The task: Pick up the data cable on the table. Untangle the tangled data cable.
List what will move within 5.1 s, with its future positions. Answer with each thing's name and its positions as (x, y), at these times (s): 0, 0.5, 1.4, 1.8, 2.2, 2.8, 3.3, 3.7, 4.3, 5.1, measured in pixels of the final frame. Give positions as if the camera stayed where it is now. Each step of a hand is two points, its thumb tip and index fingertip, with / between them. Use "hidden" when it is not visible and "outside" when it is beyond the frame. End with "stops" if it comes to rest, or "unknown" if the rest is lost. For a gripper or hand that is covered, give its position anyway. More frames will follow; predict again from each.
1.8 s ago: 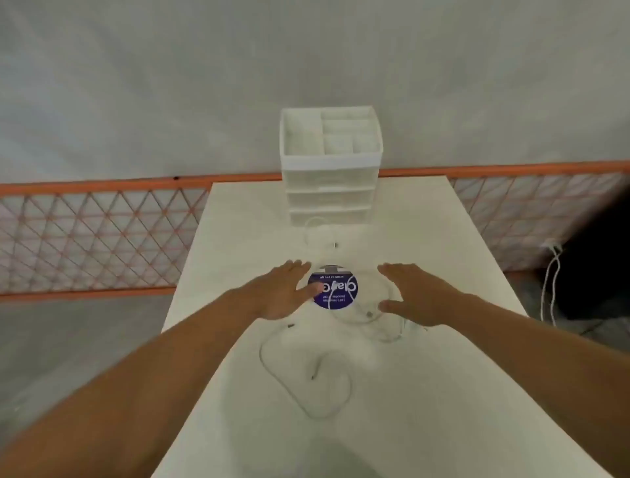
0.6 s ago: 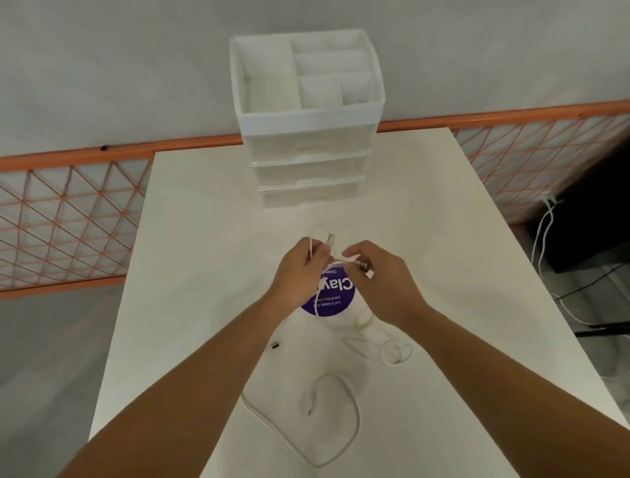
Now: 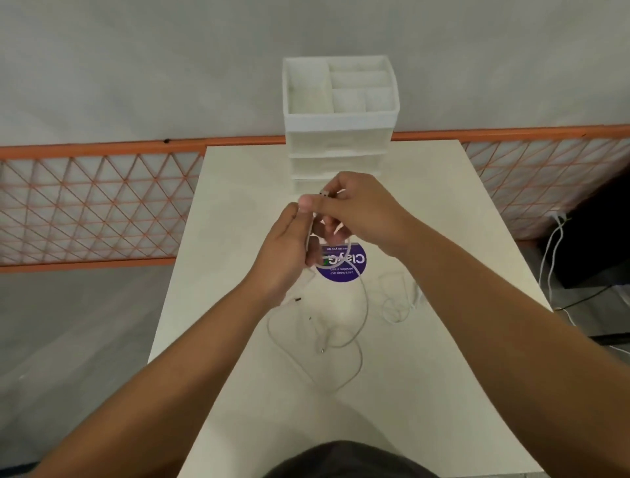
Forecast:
white data cable: (311, 237) (238, 295) (222, 316) (251, 301) (287, 287) (332, 279) (344, 275) (359, 282) (360, 266) (383, 216)
white data cable: (359, 296) (271, 324) (251, 329) hidden hidden hidden hidden hidden hidden hidden
white data cable: (315, 360) (315, 360) (316, 357) (274, 305) (302, 295) hidden hidden hidden hidden hidden
white data cable: (399, 298) (399, 298) (399, 298) (399, 298) (399, 298) (404, 299) (388, 273) hidden hidden hidden
left hand: (305, 204)/(323, 221) (230, 268)/(246, 281) (231, 292)/(238, 305) (256, 274)/(268, 283) (287, 263)/(303, 287) (339, 247)/(331, 274) (347, 255)/(354, 268) (360, 259)/(373, 260) (353, 236)/(371, 233) (370, 177)/(396, 166)
right hand: (298, 200)/(319, 201) (308, 257)/(315, 270) (284, 301)/(281, 300) (274, 297)/(266, 285) (299, 283)/(297, 255) (411, 298)/(429, 294) (384, 247)/(388, 260) (349, 256)/(347, 264) (359, 224)/(341, 233) (369, 161)/(356, 184)

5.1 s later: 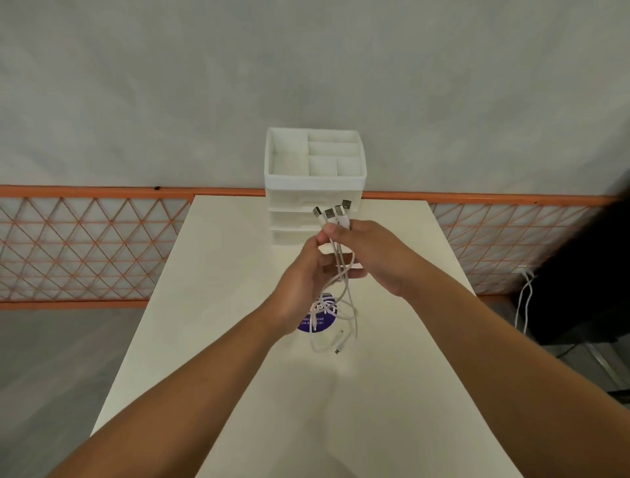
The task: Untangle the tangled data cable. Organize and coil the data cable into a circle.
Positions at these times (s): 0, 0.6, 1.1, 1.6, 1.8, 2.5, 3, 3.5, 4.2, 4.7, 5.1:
white data cable: (340, 271) (332, 270) (316, 259) (314, 275) (310, 282) (312, 293) (315, 291) (319, 299) (289, 285) (274, 282) (277, 283)
left hand: (327, 237)/(351, 228) (336, 208)/(349, 228) (272, 210)/(303, 218) (275, 230)/(296, 229) (274, 238)/(289, 240) (276, 226)/(292, 220) (293, 237)/(311, 228) (301, 243)/(320, 239) (223, 237)/(238, 246) (197, 241)/(211, 251) (196, 233)/(214, 242)
right hand: (325, 224)/(314, 242) (336, 221)/(304, 244) (321, 249)/(316, 279) (321, 281)/(314, 295) (321, 286)/(313, 304) (322, 296)/(320, 316) (301, 256)/(289, 268) (308, 263)/(299, 271) (316, 286)/(321, 312) (324, 291)/(338, 312) (337, 301)/(349, 325)

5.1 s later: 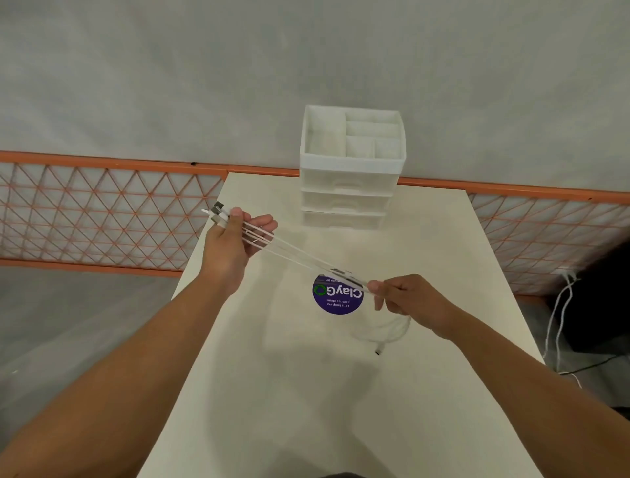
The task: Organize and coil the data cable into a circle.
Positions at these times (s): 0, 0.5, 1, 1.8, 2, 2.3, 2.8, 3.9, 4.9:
white data cable: (310, 262) (315, 258) (319, 262) (313, 263) (323, 267) (330, 258) (327, 255) (337, 261) (326, 235)
left hand: (234, 208)/(250, 217) (230, 196)/(246, 204) (234, 198)/(251, 206) (230, 193)/(245, 202) (245, 189)/(261, 200) (242, 177)/(255, 189) (262, 159)/(283, 171) (303, 170)/(321, 180) (265, 183)/(281, 195)
right hand: (368, 285)/(379, 310) (376, 286)/(380, 303) (387, 295)/(395, 317) (396, 318)/(411, 333) (404, 327)/(405, 340) (409, 308)/(397, 315) (403, 324)/(395, 323) (317, 215)/(314, 229) (335, 238)/(341, 262)

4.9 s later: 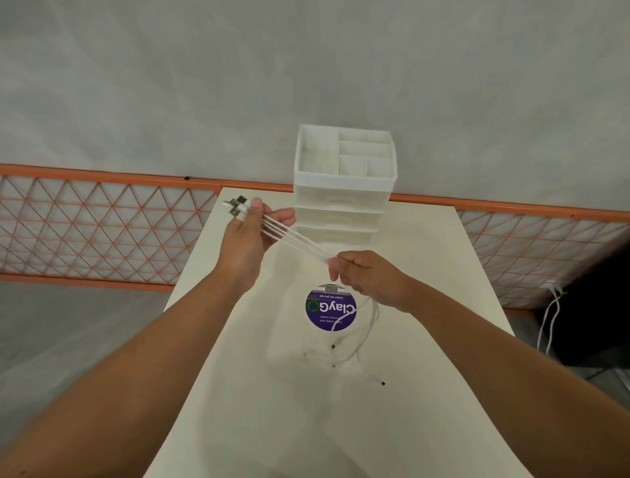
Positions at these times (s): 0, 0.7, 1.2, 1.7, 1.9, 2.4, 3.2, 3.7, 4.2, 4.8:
white data cable: (320, 253) (320, 276) (328, 280) (329, 271) (325, 278) (317, 268) (310, 272) (365, 309) (336, 278) (330, 269)
left hand: (260, 202)/(276, 214) (327, 248)/(340, 284) (323, 279)/(318, 297) (312, 274)/(304, 288) (302, 286)/(303, 297) (286, 266)/(277, 285) (264, 283)/(272, 281) (336, 243)/(332, 273) (334, 271)/(329, 284) (321, 266)/(318, 276)
right hand: (329, 257)/(334, 280) (321, 268)/(335, 288) (334, 275)/(348, 294) (342, 266)/(355, 285) (346, 270)/(361, 288) (346, 262)/(359, 282) (329, 265)/(345, 285) (321, 261)/(324, 283) (340, 276)/(343, 287) (339, 266)/(357, 286)

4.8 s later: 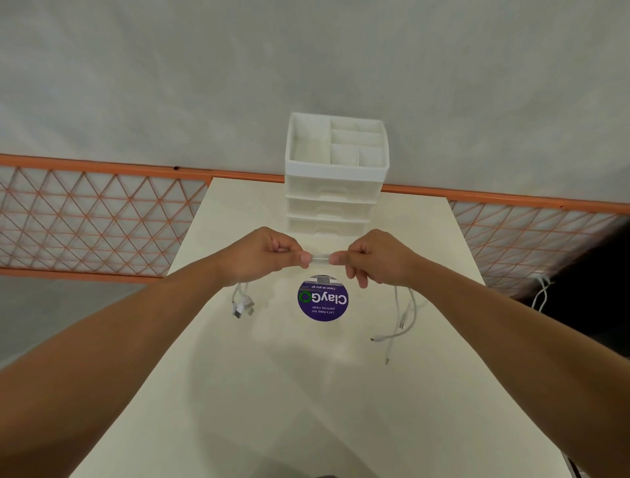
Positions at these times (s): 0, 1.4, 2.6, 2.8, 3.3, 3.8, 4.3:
white data cable: (321, 259) (322, 253) (319, 252) (321, 236) (331, 249) (344, 234) (347, 238)
left hand: (312, 255)/(308, 266) (294, 248)/(292, 260) (288, 253)/(270, 268) (294, 241)/(285, 261) (360, 215)/(346, 244) (338, 229)/(341, 238) (345, 231)/(346, 243)
right hand: (330, 255)/(348, 276) (353, 252)/(353, 264) (349, 245)/(355, 264) (345, 225)/(352, 244) (349, 227)/(350, 243) (351, 234)/(349, 242) (352, 234)/(362, 241)

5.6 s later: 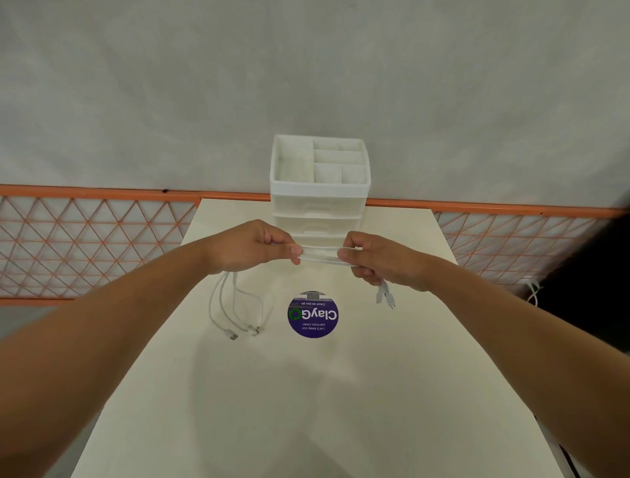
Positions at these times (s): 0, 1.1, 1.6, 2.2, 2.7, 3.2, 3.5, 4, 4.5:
white data cable: (318, 254) (314, 250) (316, 240) (308, 247) (334, 283) (316, 263) (316, 241) (306, 240) (308, 245)
left hand: (302, 251)/(303, 263) (297, 246)/(277, 265) (299, 233)/(297, 253) (330, 212)/(337, 246) (364, 233)/(376, 256) (333, 200)/(343, 219) (325, 177)/(342, 194) (302, 153)/(320, 169) (314, 163)/(330, 182)
right hand: (337, 254)/(349, 262) (342, 243)/(354, 265) (351, 235)/(360, 257) (342, 206)/(360, 226) (340, 211)/(367, 235) (356, 187)/(356, 192) (303, 260)/(306, 260) (298, 275)/(300, 287) (303, 265)/(287, 246)

